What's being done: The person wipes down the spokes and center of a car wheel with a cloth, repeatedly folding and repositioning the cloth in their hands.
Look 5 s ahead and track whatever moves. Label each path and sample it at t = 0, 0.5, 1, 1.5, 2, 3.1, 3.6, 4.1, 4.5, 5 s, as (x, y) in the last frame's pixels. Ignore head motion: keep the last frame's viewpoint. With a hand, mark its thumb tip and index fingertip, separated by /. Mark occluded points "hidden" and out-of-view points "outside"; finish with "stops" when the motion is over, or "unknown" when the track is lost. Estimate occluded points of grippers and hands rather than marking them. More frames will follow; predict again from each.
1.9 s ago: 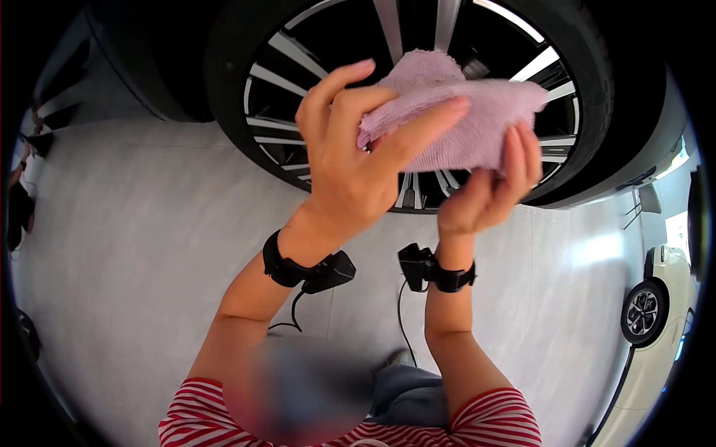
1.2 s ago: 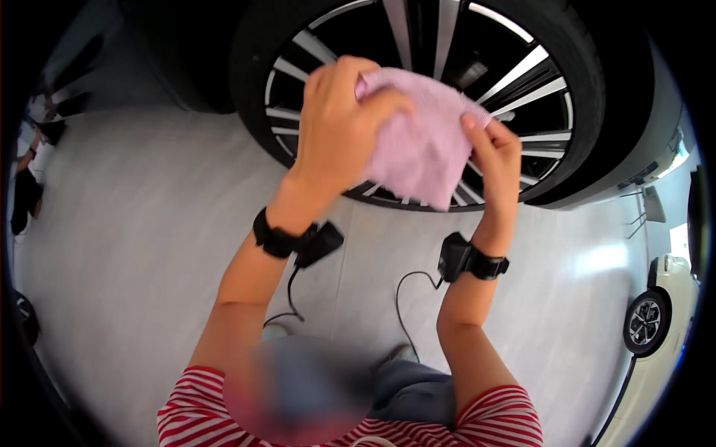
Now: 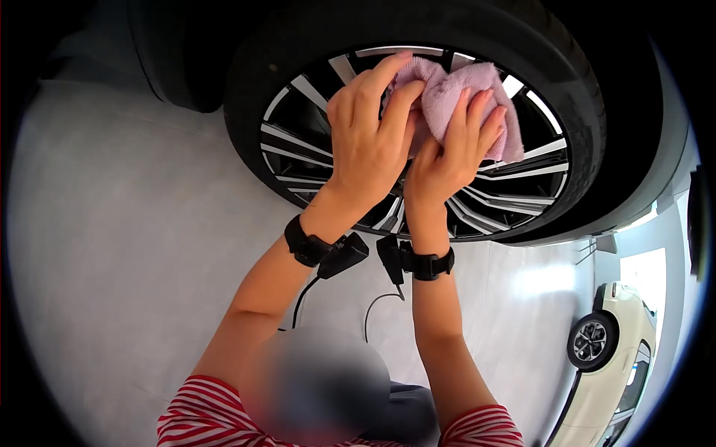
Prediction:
pink cleaning cloth: (456, 101) (382, 102) (345, 90) (425, 174) (399, 138) (299, 145) (346, 186) (383, 235) (374, 241) (407, 209)
left hand: (410, 112)/(418, 84) (356, 135)/(348, 112) (310, 132)/(280, 101) (389, 230)/(404, 181) (331, 171)/(338, 135) (261, 164)/(260, 151) (327, 196)/(319, 182) (397, 212)/(402, 169) (393, 218)/(397, 200) (376, 208)/(376, 178)
right hand: (443, 124)/(457, 88) (373, 132)/(379, 94) (313, 129)/(309, 85) (411, 182)/(421, 162) (369, 151)/(387, 128) (275, 171)/(269, 152) (340, 208)/(342, 180) (416, 209)/(385, 182) (391, 217)/(372, 180) (441, 203)/(447, 193)

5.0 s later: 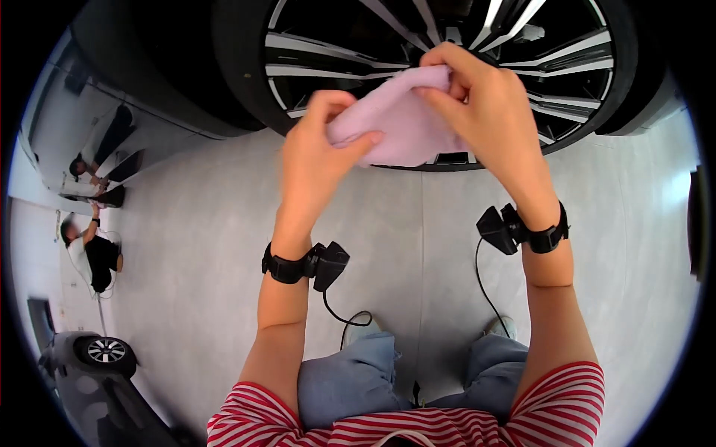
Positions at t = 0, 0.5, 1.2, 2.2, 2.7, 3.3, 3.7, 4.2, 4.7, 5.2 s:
pink cleaning cloth: (403, 117) (357, 113) (399, 102) (321, 58) (435, 77) outside (429, 42) (543, 17) outside (502, 41)
left hand: (378, 135)/(356, 105) (337, 136)/(320, 131) (395, 122)/(376, 128) (283, 71)/(270, 70) (388, 77)/(384, 59) outside (404, 43)/(398, 38) (508, 10)/outside outside/(482, 1) (465, 52)/(452, 51)
right hand: (432, 89)/(432, 73) (345, 122)/(340, 94) (401, 108)/(388, 90) (320, 61)/(316, 43) (452, 87)/(465, 75) outside (430, 48)/(452, 40) (550, 25)/(594, 15) outside (513, 51)/(530, 37)

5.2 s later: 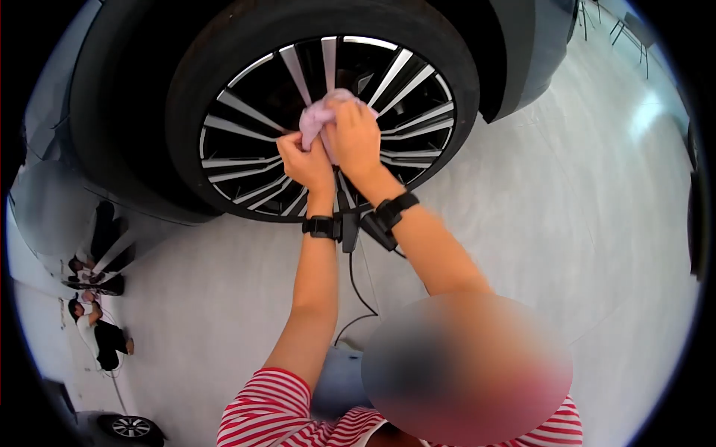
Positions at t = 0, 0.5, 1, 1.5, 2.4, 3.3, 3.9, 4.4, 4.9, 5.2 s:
pink cleaning cloth: (326, 115) (362, 132) (410, 73) (355, 144) (460, 122) (407, 168) (361, 166) (380, 183) (390, 196) (396, 202)
left hand: (311, 132)/(301, 137) (347, 132)/(336, 134) (393, 82)/(385, 81) (339, 167)/(330, 161) (452, 156)/(446, 144) (386, 177)/(386, 167) (346, 184)/(339, 185) (370, 200)/(364, 204) (382, 208)/(376, 211) (389, 212)/(383, 212)
right hand: (331, 120)/(332, 106) (370, 137)/(366, 123) (421, 72)/(432, 54) (352, 152)/(344, 143) (453, 142)/(445, 126) (406, 178)/(423, 160) (359, 183)/(345, 169) (379, 198)/(363, 186) (390, 206)/(377, 197) (400, 200)/(388, 199)

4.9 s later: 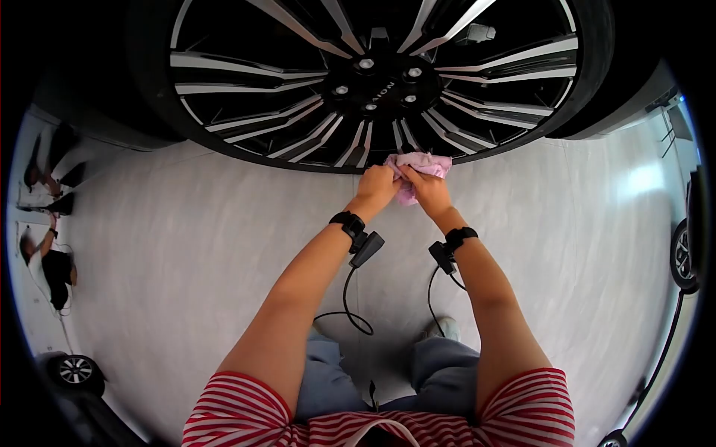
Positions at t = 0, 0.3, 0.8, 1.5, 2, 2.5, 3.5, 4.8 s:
pink cleaning cloth: (416, 170) (415, 177) (414, 180) (400, 160) (379, 131) (369, 156) (364, 121) (354, 173)
left hand: (401, 181)/(391, 181) (404, 186)/(395, 184) (403, 186)/(396, 183) (384, 156)/(374, 154) (347, 153)/(343, 151) (349, 174)/(342, 174) (297, 128)/(293, 88) (324, 73)/(326, 51)
right hand: (412, 181)/(401, 167) (421, 176)/(408, 171) (418, 176)/(406, 169) (412, 156)/(398, 138) (376, 147)/(366, 134) (362, 175)/(349, 166) (425, 72)/(421, 67) (380, 121)/(352, 64)

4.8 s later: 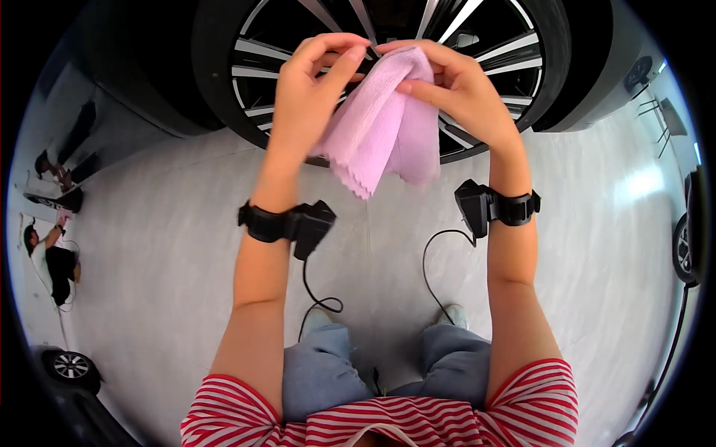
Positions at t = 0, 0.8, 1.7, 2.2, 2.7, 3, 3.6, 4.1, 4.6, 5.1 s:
pink cleaning cloth: (383, 121) (429, 110) (320, 128) (327, 123) (408, 112) (407, 127) (395, 166) (388, 149) (362, 146) (370, 136)
left hand: (365, 60)/(365, 48) (382, 99)/(391, 68) (312, 52)/(304, 58) (241, 45)/(255, 35) (261, 56)/(273, 45) (247, 63)/(255, 54) (300, 69)/(311, 61) (359, 82)/(363, 78) (347, 71)/(355, 65) (353, 73)/(358, 62)
right hand: (400, 86)/(382, 55) (458, 63)/(448, 36) (373, 128)/(355, 93) (405, 112)/(401, 105) (526, 104)/(536, 111) (523, 121)/(491, 84) (503, 171)/(489, 180) (394, 104)/(407, 110) (365, 102)/(357, 87) (369, 93)/(384, 80)

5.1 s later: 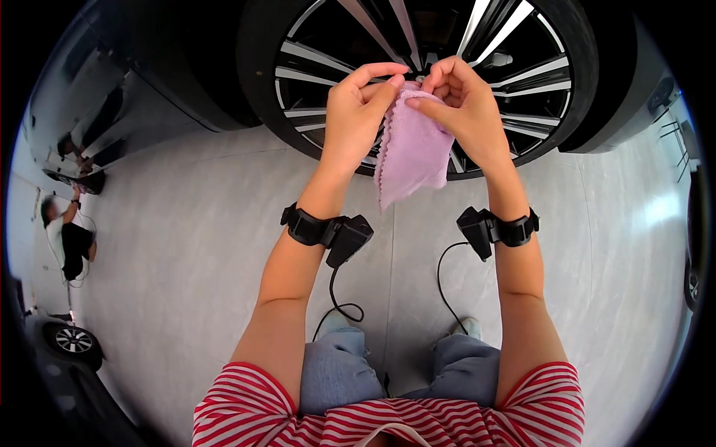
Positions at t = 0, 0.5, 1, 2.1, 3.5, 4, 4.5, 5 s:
pink cleaning cloth: (412, 143) (411, 145) (391, 134) (418, 136) (425, 108) (454, 106) (371, 116) (386, 127)
left hand: (399, 80)/(404, 70) (406, 85)/(407, 67) (369, 63)/(360, 39) (333, 61)/(331, 43) (374, 81)/(362, 47) (439, 140)/(433, 112) (379, 112)/(379, 121) (365, 114)/(371, 117)
right hand: (413, 101)/(429, 89) (413, 100)/(433, 92) (450, 126)/(444, 110) (443, 98)/(438, 96) (467, 37)/(465, 22) (516, 34)/(524, 1) (495, 85)/(479, 94) (442, 104)/(430, 126)

